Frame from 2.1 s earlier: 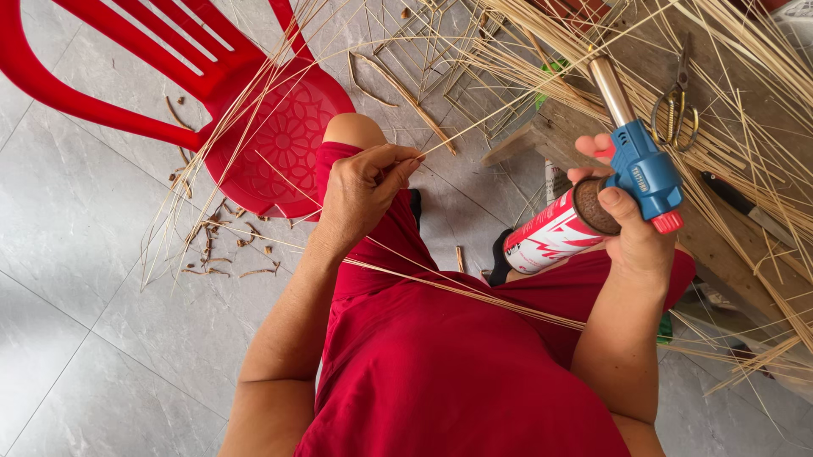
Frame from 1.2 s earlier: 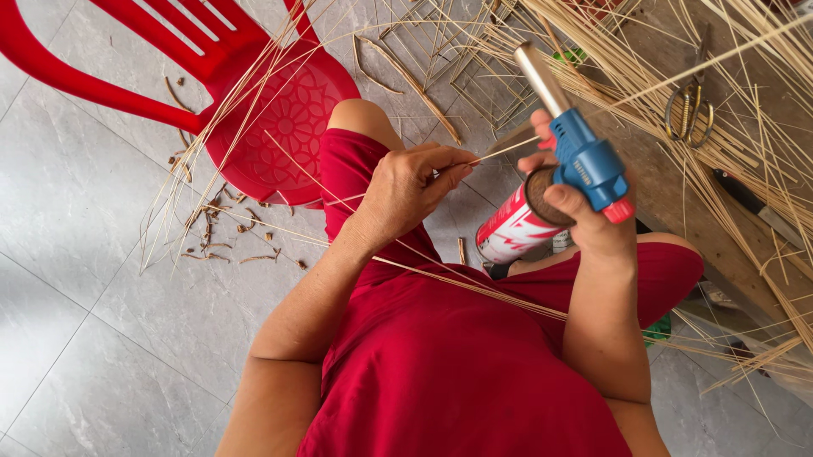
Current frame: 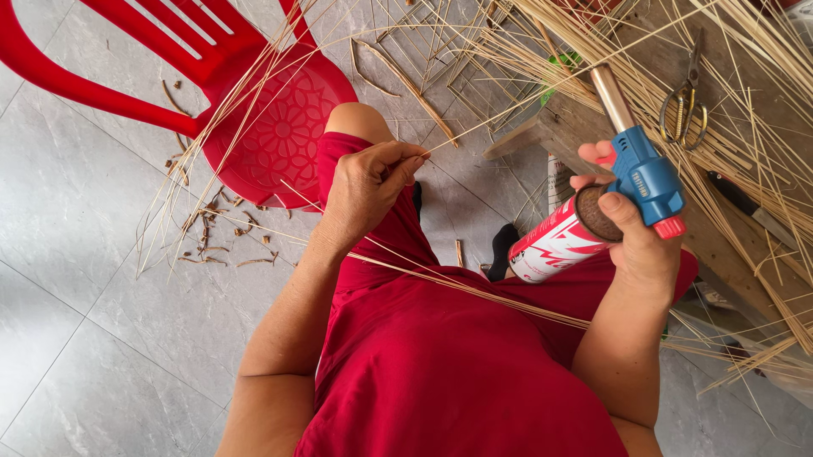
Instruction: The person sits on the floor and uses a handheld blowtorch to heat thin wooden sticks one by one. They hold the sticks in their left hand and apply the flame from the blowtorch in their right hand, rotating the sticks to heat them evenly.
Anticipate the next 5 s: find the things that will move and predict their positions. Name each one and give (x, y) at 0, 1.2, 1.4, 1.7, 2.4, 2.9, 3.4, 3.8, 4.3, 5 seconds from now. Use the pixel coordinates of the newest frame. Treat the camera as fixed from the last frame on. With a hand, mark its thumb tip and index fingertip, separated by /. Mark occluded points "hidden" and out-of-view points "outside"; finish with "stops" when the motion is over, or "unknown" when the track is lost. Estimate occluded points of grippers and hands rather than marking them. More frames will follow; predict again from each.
blue blowtorch on red and white gas canister: (603, 207) (570, 194) (574, 214) (548, 238) (570, 221) (543, 198) (557, 234) (529, 238) (539, 236) (621, 188)
long thin wooden stick: (527, 100) (534, 131) (517, 107) (518, 105) (527, 107) (573, 133) (516, 97) (518, 105) (517, 104) (495, 187)
left hand: (420, 160)/(423, 154) (432, 181)/(435, 174) (424, 170)/(429, 162) (425, 165)/(431, 159) (433, 173)/(438, 165) (452, 194)/(461, 183) (432, 158)/(436, 150) (430, 156)/(433, 154) (424, 157)/(425, 156) (359, 226)/(360, 220)
right hand: (605, 197)/(613, 147) (575, 193)/(574, 129) (576, 215)/(572, 156) (535, 247)/(533, 198) (567, 218)/(566, 165) (539, 200)/(541, 142) (546, 244)/(546, 184) (514, 251)/(508, 206) (528, 248)/(521, 198) (622, 179)/(629, 133)

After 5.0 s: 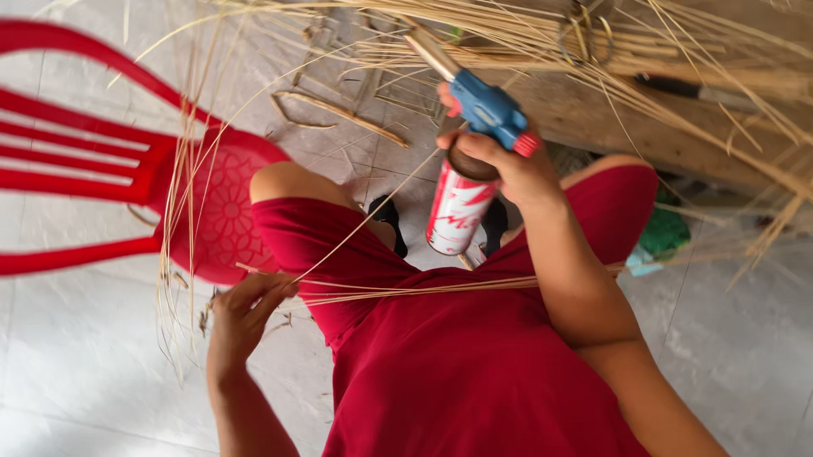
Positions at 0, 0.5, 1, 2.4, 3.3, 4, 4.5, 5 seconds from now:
blue blowtorch on red and white gas canister: (475, 147) (497, 145) (496, 142) (468, 179) hidden hidden (727, 271) (565, 189)
long thin wooden stick: (396, 188) (363, 156) (357, 177) (132, 176) hidden hidden hidden hidden
long thin wooden stick: hidden hidden hidden hidden hidden (586, 253) (512, 137) (480, 158)
left hand: (286, 287)/(287, 280) (184, 290)/(182, 283) (140, 339)/(131, 330) (102, 306)/(99, 293) (444, 235)/(454, 222) (540, 262)/(535, 257) (428, 195)/(435, 180) (354, 227)/(361, 211)
right hand: (466, 141)/(458, 93) (486, 125)/(487, 89) (482, 133)/(471, 92) (472, 173)/(460, 124) unknown

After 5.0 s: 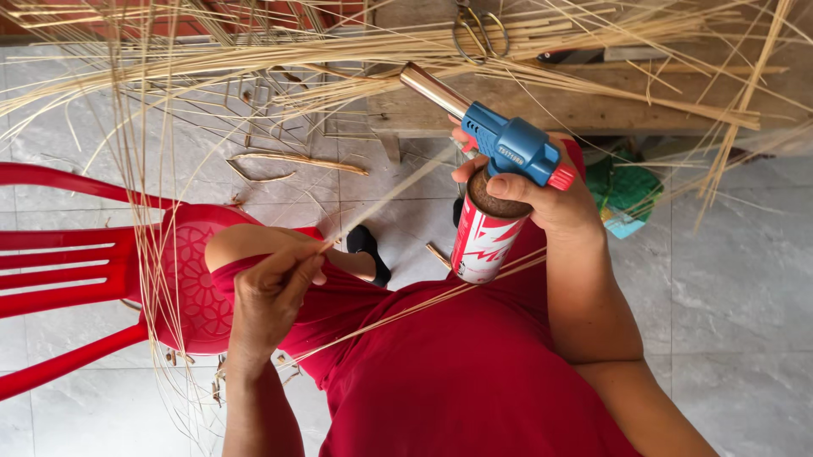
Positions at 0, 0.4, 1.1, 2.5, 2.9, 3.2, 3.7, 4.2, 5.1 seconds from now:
blue blowtorch on red and white gas canister: (500, 185) (427, 202) (437, 198) (509, 136) (515, 119) (498, 153) (488, 181) (474, 193) (447, 213)
long thin wooden stick: (426, 169) (464, 127) (400, 194) (368, 131) (371, 129) (368, 132) (365, 133) (355, 130) (352, 120)
left hand: (317, 261)/(322, 244) (352, 233)/(356, 210) (327, 273)/(335, 252) (300, 249)/(311, 239) (302, 251)/(312, 241) (302, 249)/(312, 240) (302, 245)/(311, 234) (301, 236)/(312, 227) (314, 215)/(323, 206)
right hand: (492, 188)/(475, 131) (411, 208)/(389, 161) (420, 205)/(399, 159) (506, 121)/(497, 75) (513, 101)/(507, 56) (493, 145)/(474, 97) (484, 183)/(459, 136) (468, 195)/(443, 149) (443, 222)/(415, 167)

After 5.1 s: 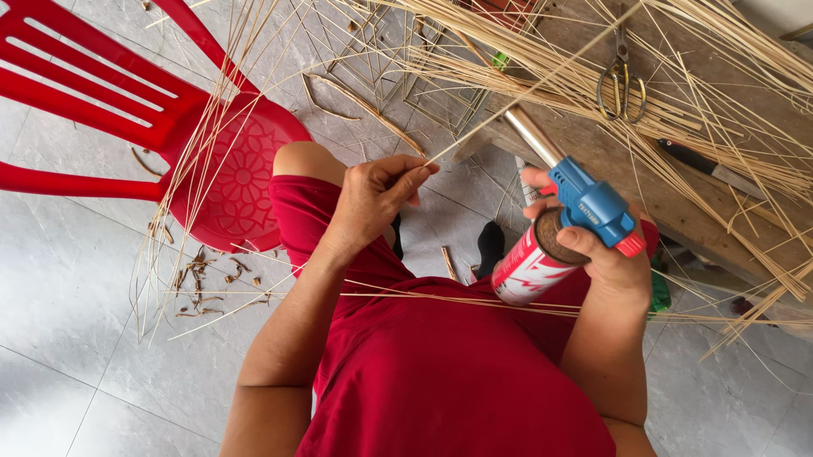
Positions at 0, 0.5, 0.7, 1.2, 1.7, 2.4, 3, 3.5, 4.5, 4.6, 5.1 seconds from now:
blue blowtorch on red and white gas canister: (565, 231) (567, 191) (584, 201) (568, 211) (550, 225) (567, 211) (537, 196) (575, 201) (558, 212) (577, 199) (531, 209)
long thin wooden stick: (514, 102) (530, 140) (485, 95) (488, 84) (495, 86) (511, 91) (571, 104) (494, 90) (497, 92) (498, 93) (572, 133)
left hand: (428, 170)/(435, 166) (426, 196)/(434, 186) (392, 177)/(401, 171) (395, 172)/(403, 165) (401, 172)/(408, 165) (413, 172)/(420, 165) (457, 185)/(470, 171) (391, 173)/(401, 165) (400, 172)/(408, 166) (402, 174)/(411, 167) (458, 197)/(466, 185)
right hand: (564, 238)/(551, 175) (569, 190)/(561, 129) (587, 201)/(575, 141) (566, 216)/(555, 157) (549, 229)/(536, 171) (568, 212)/(560, 155) (532, 196)/(531, 139) (570, 202)/(566, 145) (553, 211)/(547, 157) (575, 194)/(573, 139) (531, 209)/(527, 156)

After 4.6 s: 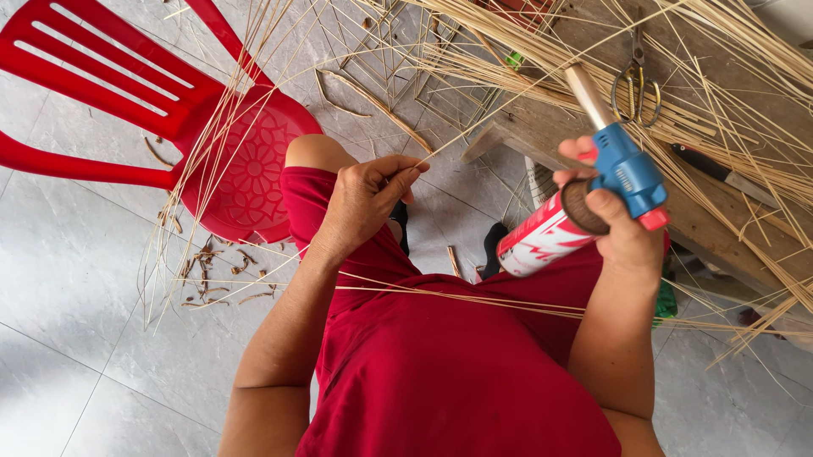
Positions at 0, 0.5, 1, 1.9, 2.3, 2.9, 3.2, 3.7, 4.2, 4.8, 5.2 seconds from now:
blue blowtorch on red and white gas canister: (591, 203) (544, 212) (600, 217) (583, 221) (614, 203) (553, 205) (573, 183) (548, 227) (561, 212) (560, 220) (512, 203)
long thin wooden stick: (516, 95) (588, 138) (515, 115) (518, 110) (523, 108) (578, 120) (534, 139) (495, 100) (503, 98) (507, 99) (551, 117)
left hand: (417, 172)/(425, 166) (471, 197)/(480, 186) (414, 181)/(423, 176) (413, 178)/(421, 172) (420, 176)/(427, 170) (458, 179)/(466, 171) (423, 189)/(430, 181) (401, 168)/(408, 163) (410, 170)/(416, 164) (417, 169)/(422, 161) (452, 182)/(457, 171)
right hand: (590, 197)/(589, 144) (544, 211)/(542, 159) (602, 216)/(596, 162) (579, 221)/(572, 171) (618, 192)/(616, 145) (552, 205)/(546, 153) (575, 179)/(570, 121) (546, 231)/(537, 183) (557, 213)/(550, 161) (557, 223)/(551, 166) (509, 206)/(501, 152)

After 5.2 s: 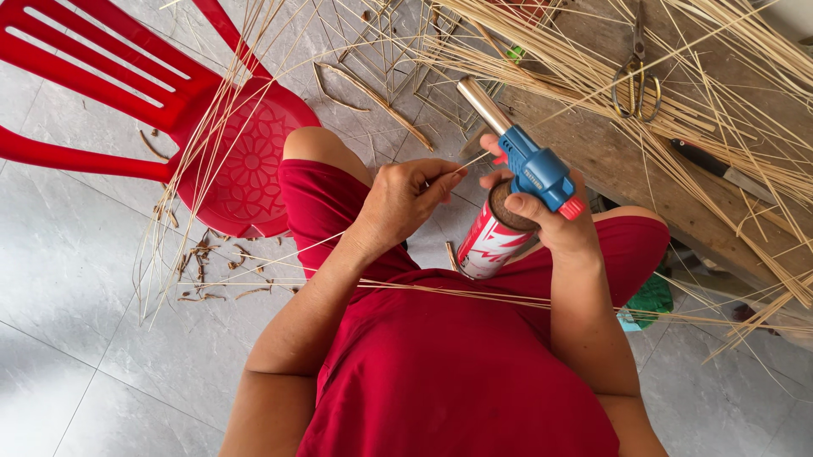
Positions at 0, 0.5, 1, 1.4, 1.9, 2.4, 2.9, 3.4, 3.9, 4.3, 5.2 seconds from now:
blue blowtorch on red and white gas canister: (516, 201) (566, 191) (554, 204) (560, 202) (570, 193) (574, 185) (547, 228) (566, 214) (570, 211) (604, 185) (559, 200)
long thin wooden stick: (556, 114) (500, 115) (496, 93) (499, 95) (520, 101) (533, 127) (510, 98) (514, 98) (515, 97) (519, 97) (501, 113)
left hand: (455, 178)/(460, 167) (399, 177)/(405, 169) (404, 161)/(408, 154) (405, 164)/(408, 156) (429, 165)/(433, 154) (437, 175)/(441, 167) (421, 158)/(422, 150) (421, 159)/(423, 152) (421, 160)/(423, 153) (425, 163)/(427, 153) (406, 168)/(411, 161)
right hand: (513, 203)/(505, 149) (569, 188)/(561, 131) (549, 197)/(547, 152) (560, 193)/(557, 147) (574, 189)/(568, 130) (577, 183)/(573, 124) (542, 226)/(535, 179) (561, 209)/(557, 165) (565, 204)/(562, 160) (609, 166)/(610, 128) (556, 201)/(553, 144)

